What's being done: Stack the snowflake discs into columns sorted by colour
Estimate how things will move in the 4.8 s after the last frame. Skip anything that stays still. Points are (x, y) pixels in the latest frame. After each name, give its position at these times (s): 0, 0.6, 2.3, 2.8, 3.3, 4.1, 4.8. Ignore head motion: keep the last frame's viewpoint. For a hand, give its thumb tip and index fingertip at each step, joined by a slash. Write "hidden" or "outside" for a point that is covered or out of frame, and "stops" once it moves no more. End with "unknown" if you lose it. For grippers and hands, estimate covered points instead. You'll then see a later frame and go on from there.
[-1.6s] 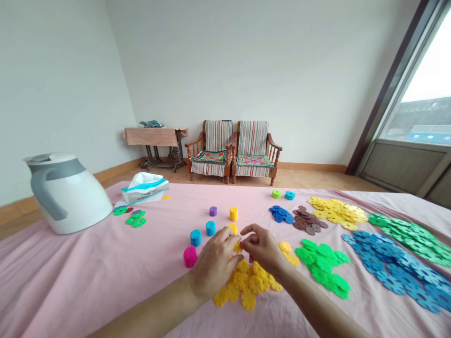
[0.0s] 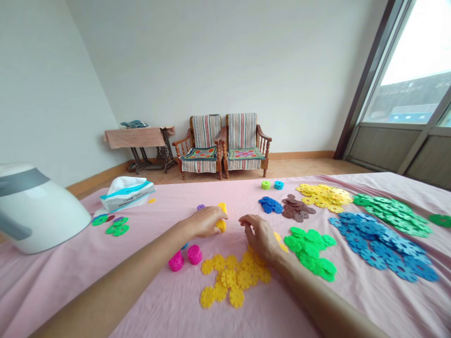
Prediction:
left hand: (219, 231)/(227, 223) (219, 231)/(221, 231) (221, 224)/(227, 219) unknown
right hand: (248, 228)/(240, 225) (241, 243)/(229, 241) (254, 220)/(252, 221) (254, 223)/(251, 223) (253, 224)/(250, 224) (240, 226)/(233, 213) (232, 234)/(228, 220)

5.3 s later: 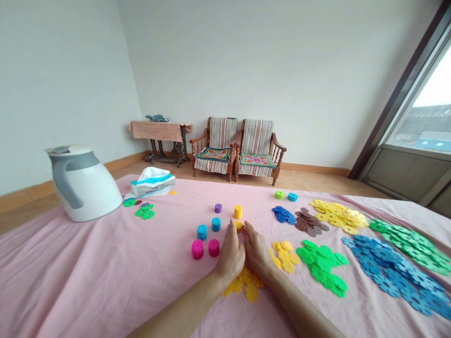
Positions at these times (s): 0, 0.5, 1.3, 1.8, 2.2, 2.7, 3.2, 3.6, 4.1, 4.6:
yellow snowflake disc: hidden hidden hidden hidden (256, 252) (243, 239) (231, 253) (235, 240) (236, 222) (235, 223)
left hand: (239, 247)/(234, 219) (238, 244)/(230, 219) (238, 258)/(251, 232) (229, 281)/(230, 295) (229, 285)/(231, 300) (228, 273)/(235, 279) (233, 250)/(232, 263) (230, 249)/(230, 264) (237, 270)/(234, 283) (236, 272)/(235, 284)
right hand: (248, 237)/(243, 222) (249, 239)/(242, 223) (262, 232)/(254, 230) (271, 271)/(257, 260) (260, 256)/(256, 251) (244, 235)/(245, 235) (239, 261)/(232, 250) (237, 249)/(233, 238) (237, 226)/(238, 220) (236, 228)/(236, 221)

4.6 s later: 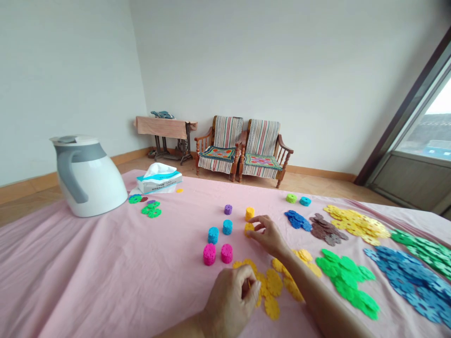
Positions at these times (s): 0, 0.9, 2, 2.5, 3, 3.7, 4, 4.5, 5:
yellow snowflake disc: hidden hidden (253, 259) (252, 262) (256, 231) (251, 225) stops
left hand: (255, 283)/(255, 297) (251, 288)/(251, 297) (251, 278)/(251, 286) (251, 260)/(249, 273) (253, 261)/(250, 272) (253, 269)/(253, 283) stops
right hand: (249, 232)/(249, 224) (262, 229)/(263, 233) (258, 257)/(259, 256) (260, 274)/(252, 262) (255, 238)/(252, 229) (250, 230)/(251, 223) (250, 231)/(250, 224) (250, 230)/(249, 224) (260, 221)/(258, 219)

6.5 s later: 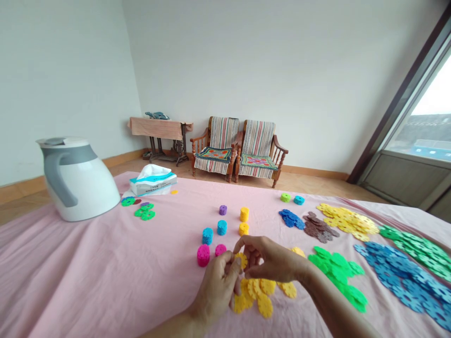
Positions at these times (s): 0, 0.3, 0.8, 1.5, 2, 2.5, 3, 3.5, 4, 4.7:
yellow snowflake disc: (241, 261) (242, 250) (247, 243) (248, 242) (238, 255) (249, 220) (244, 224) stops
left hand: (244, 255)/(241, 271) (242, 253)/(242, 267) (247, 262)/(243, 277) (246, 260)/(243, 265) (238, 249)/(237, 267) (242, 253)/(242, 268) (244, 257)/(244, 274) (245, 259)/(244, 275) (250, 256)/(241, 238) (251, 237)/(237, 223)
right hand: (249, 274)/(237, 258) (242, 258)/(238, 248) (252, 222)/(252, 224) (250, 245)/(255, 243) (242, 265)/(236, 253) (246, 224)/(247, 217) (243, 228)/(243, 221) (247, 223)/(246, 220) (260, 235)/(254, 220) (255, 236)/(249, 221)

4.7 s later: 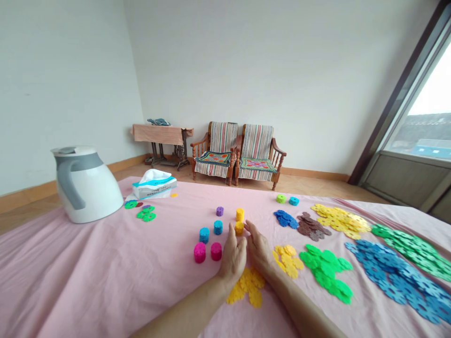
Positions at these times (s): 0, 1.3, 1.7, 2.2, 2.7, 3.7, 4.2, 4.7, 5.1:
yellow snowflake disc: hidden hidden hidden hidden hidden (252, 263) (244, 253) (241, 250) (237, 252)
left hand: (244, 235)/(233, 223) (243, 258)/(236, 222) (243, 254)/(235, 221) (242, 254)/(236, 220) (244, 260)/(253, 233) (235, 276)/(246, 280) (245, 257)/(241, 268) (238, 247)/(237, 262) (241, 248)/(237, 262)
right hand: (249, 235)/(244, 222) (251, 239)/(244, 220) (250, 240)/(242, 221) (250, 239)/(242, 221) (255, 237)/(246, 221) (259, 269)/(251, 263) (247, 255)/(247, 250) (242, 262)/(240, 248) (239, 266)/(238, 251)

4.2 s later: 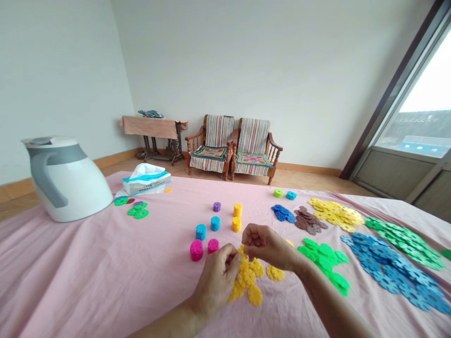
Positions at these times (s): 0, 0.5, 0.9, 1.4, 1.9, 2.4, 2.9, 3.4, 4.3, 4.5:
yellow snowflake disc: (244, 252) (240, 248) (236, 250) (250, 218) (237, 218) stops
left hand: (244, 254)/(240, 266) (237, 245)/(235, 260) (240, 246)/(236, 260) (242, 253)/(239, 268) (240, 255)/(237, 269) (241, 256)/(238, 270) (241, 257)/(239, 270) (238, 263)/(245, 263) (244, 279)/(254, 286) (243, 278)/(254, 284)
right hand: (246, 253)/(246, 247) (241, 260)/(238, 245) (238, 265)/(236, 248) (248, 223)/(251, 216) (237, 223)/(238, 216) (235, 223)/(237, 217) (236, 223)/(237, 217) (269, 226)/(262, 222) (269, 256)/(256, 250) (261, 250)/(251, 248)

